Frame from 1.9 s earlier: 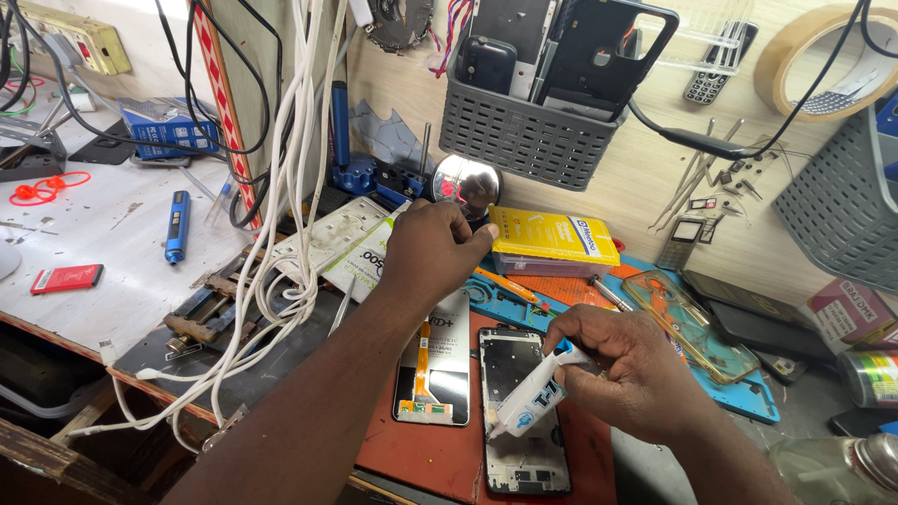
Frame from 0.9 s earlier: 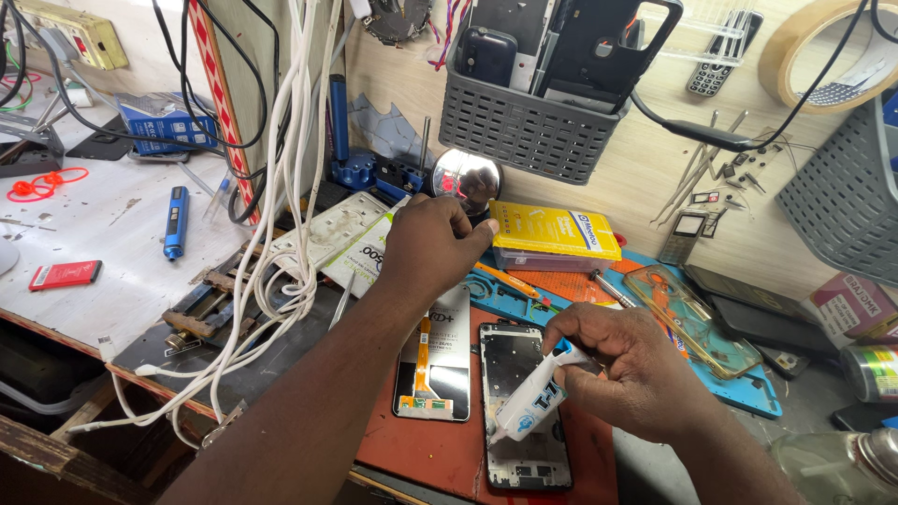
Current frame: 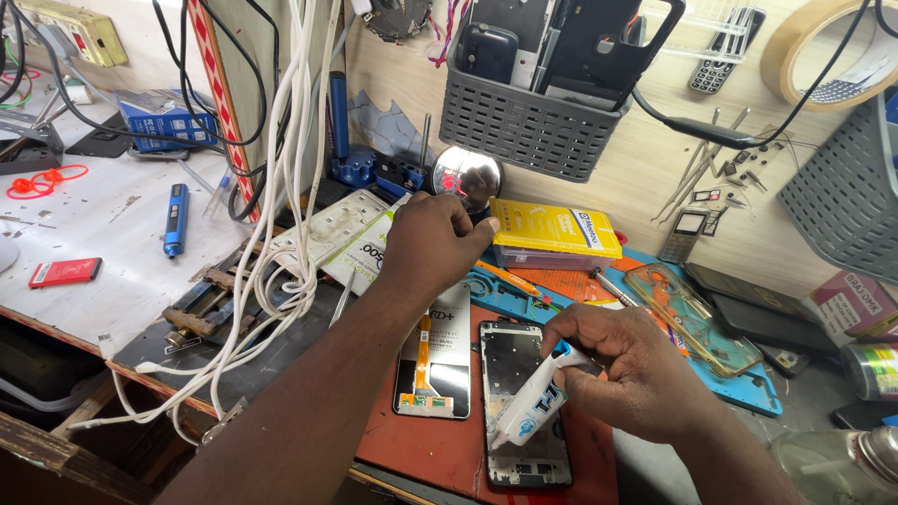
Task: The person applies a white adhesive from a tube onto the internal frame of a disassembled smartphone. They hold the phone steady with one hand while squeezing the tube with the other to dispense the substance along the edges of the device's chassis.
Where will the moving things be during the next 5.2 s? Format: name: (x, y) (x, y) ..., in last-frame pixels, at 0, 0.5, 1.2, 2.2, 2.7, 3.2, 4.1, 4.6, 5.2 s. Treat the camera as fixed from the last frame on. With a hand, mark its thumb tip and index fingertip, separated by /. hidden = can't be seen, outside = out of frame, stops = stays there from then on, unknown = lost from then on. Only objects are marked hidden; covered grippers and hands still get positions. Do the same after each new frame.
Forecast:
white adhesive tube: (536, 400) (534, 398) (533, 408) (535, 416) (541, 418) (637, 450) (601, 490) (632, 465) (544, 397)
smartphone chassis frame: (523, 403) (523, 403) (523, 403) (523, 403) (523, 403) (523, 403) (523, 403) (534, 397) (518, 307)
left hand: (494, 227)/(462, 241) (495, 228)/(461, 241) (495, 229)/(461, 242) (495, 228)/(461, 241) (495, 229)/(462, 241) (526, 306)/(515, 296) (543, 314)/(512, 305) (518, 344)/(543, 285) (507, 258)/(489, 191)
right hand: (563, 378)/(548, 362) (565, 378)/(547, 358) (562, 386)/(547, 372) (559, 394)/(544, 378) (565, 394)/(551, 379) (625, 425)/(578, 405) outside/(573, 504) (663, 482)/(611, 460) (561, 362)/(541, 353)

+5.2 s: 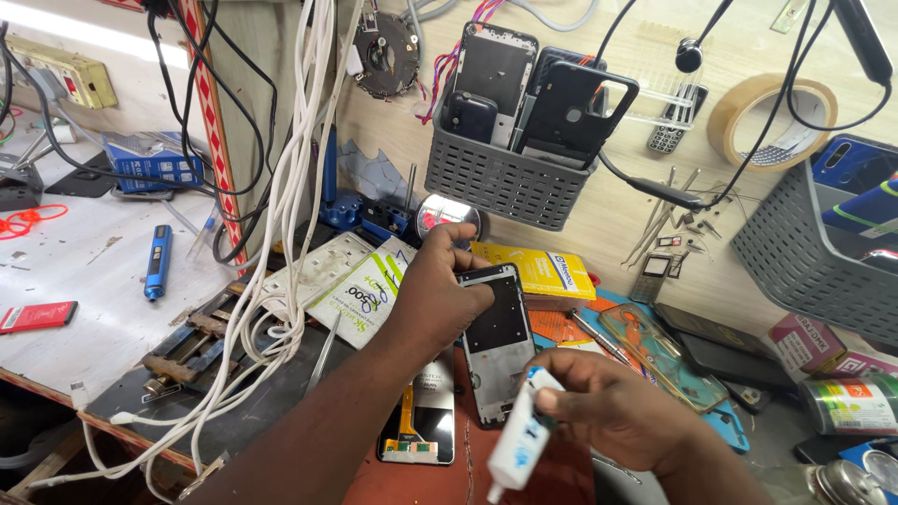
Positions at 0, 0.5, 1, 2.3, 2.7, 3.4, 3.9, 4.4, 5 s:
white adhesive tube: (523, 432) (522, 409) (561, 347) (537, 358) (538, 358) (543, 353) (548, 350) (554, 348) (558, 345)
smartphone chassis frame: (498, 344) (512, 344) (471, 313) stops
left hand: (488, 295)/(471, 231) (454, 223)/(526, 262) (403, 197)/(482, 234) (406, 200)/(478, 238) stops
right hand: (539, 397)/(520, 388) (547, 371)/(525, 366) (595, 329)/(572, 315) (557, 345)/(546, 325) (557, 348)/(547, 334) (564, 344)/(554, 323) (568, 344)/(561, 323) (572, 339)/(564, 318) (578, 332)/(569, 316)

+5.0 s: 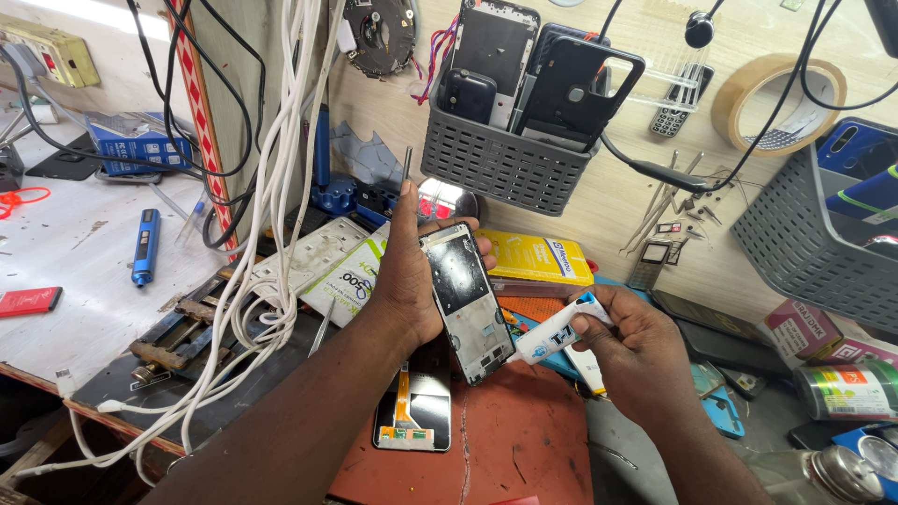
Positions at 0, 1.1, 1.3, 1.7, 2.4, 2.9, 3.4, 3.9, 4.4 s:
white adhesive tube: (557, 332) (555, 332) (549, 335) (538, 341) (557, 333) (565, 328) (571, 323) stops
right hand: (577, 320)/(569, 303) (574, 323)/(567, 301) (568, 326)/(562, 308) (558, 330)/(547, 316) (575, 323)/(571, 301) (583, 319)/(578, 304) (587, 314)/(585, 296) stops

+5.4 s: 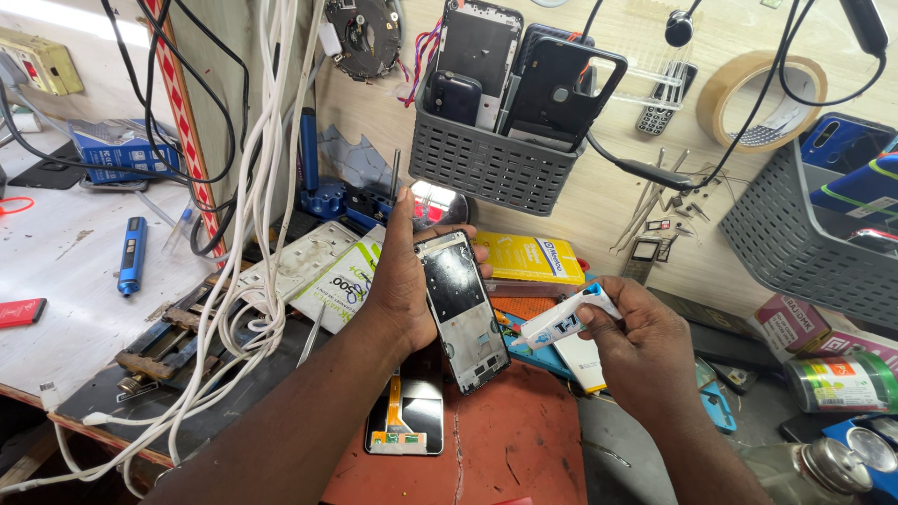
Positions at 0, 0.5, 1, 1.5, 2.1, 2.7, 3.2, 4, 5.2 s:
white adhesive tube: (563, 318) (562, 316) (559, 318) (574, 295) (556, 305) (553, 307) (552, 310) (541, 312) (541, 315)
smartphone chassis frame: (462, 310) (464, 315) (466, 319) (470, 332) stops
left hand: (399, 190)/(471, 232) (404, 191)/(478, 235) (409, 193)/(483, 240) (424, 202)/(488, 253) (423, 202)/(485, 253) (422, 204)/(485, 254) (414, 200)/(475, 252) (433, 209)/(462, 259) (416, 203)/(451, 251)
right hand: (580, 312)/(577, 296) (581, 312)/(579, 293) (579, 312)/(577, 295) (596, 296)/(604, 282) (579, 309)/(575, 292) (576, 310)/(571, 294) (574, 312)/(569, 299) (561, 321)/(560, 300) (556, 326)/(559, 301)

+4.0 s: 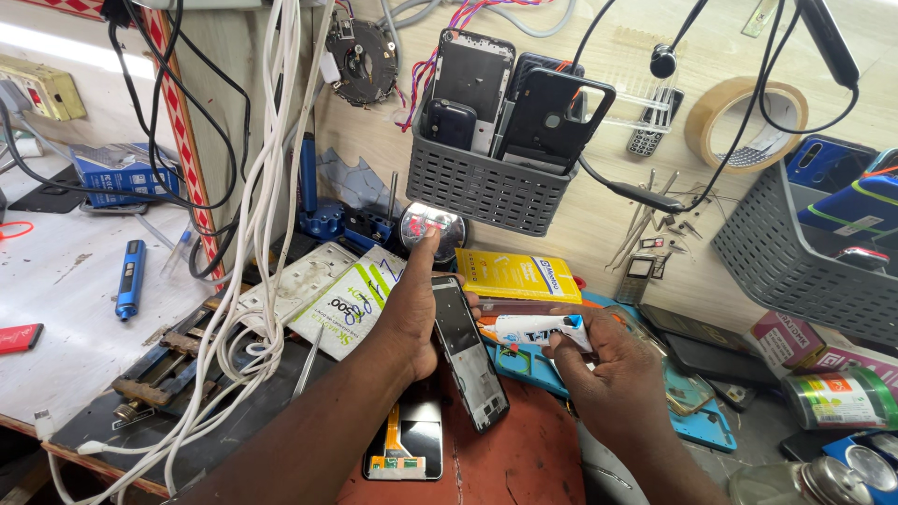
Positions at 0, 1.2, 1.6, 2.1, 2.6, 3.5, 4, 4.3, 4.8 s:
smartphone chassis frame: (467, 352) (466, 346) (461, 342) (454, 334) (448, 330) (434, 315) stops
left hand: (431, 231)/(459, 279) (414, 225)/(448, 271) (407, 222)/(445, 269) (389, 219)/(429, 257) (380, 215)/(427, 261) (361, 209)/(411, 250) (357, 205)/(406, 246) stops
right hand: (557, 340)/(556, 319) (553, 345)/(555, 320) (552, 344)/(554, 319) (551, 345)/(552, 329) (552, 345)/(553, 328) (557, 344)/(556, 329) (561, 346)/(561, 330) (559, 348)/(557, 330) (557, 351)/(554, 340)

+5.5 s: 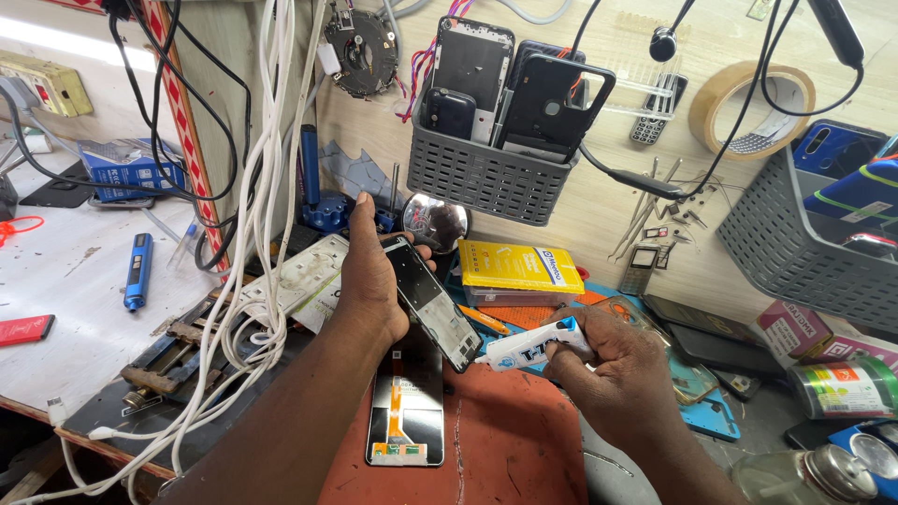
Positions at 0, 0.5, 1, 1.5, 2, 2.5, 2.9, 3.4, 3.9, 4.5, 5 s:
white adhesive tube: (530, 346) (536, 339) (509, 372) (488, 388) (495, 373) (502, 361) (507, 351) (519, 334) (530, 317) (538, 309) (543, 308)
smartphone chassis frame: (432, 304) (439, 317) (460, 351) (462, 354) (463, 358) (468, 367) (469, 371) (473, 375) (476, 380) (477, 390) (478, 389)
left hand: (362, 196)/(409, 236) (372, 197)/(433, 244) (406, 209)/(492, 272) (412, 211)/(496, 276) (416, 213)/(500, 279) (422, 214)/(503, 282) (423, 217)/(503, 283) (422, 221)/(508, 289) (427, 222)/(513, 294) (443, 224)/(542, 282) (445, 224)/(538, 285)
right hand: (554, 353)/(547, 333) (564, 341)/(551, 317) (532, 371)/(527, 346) (517, 386)/(506, 373) (522, 374)/(516, 354) (527, 366)/(516, 346) (536, 358)/(523, 334) (542, 343)/(535, 324) (551, 331)/(543, 310) (560, 326)/(559, 303) (562, 324)/(562, 302)

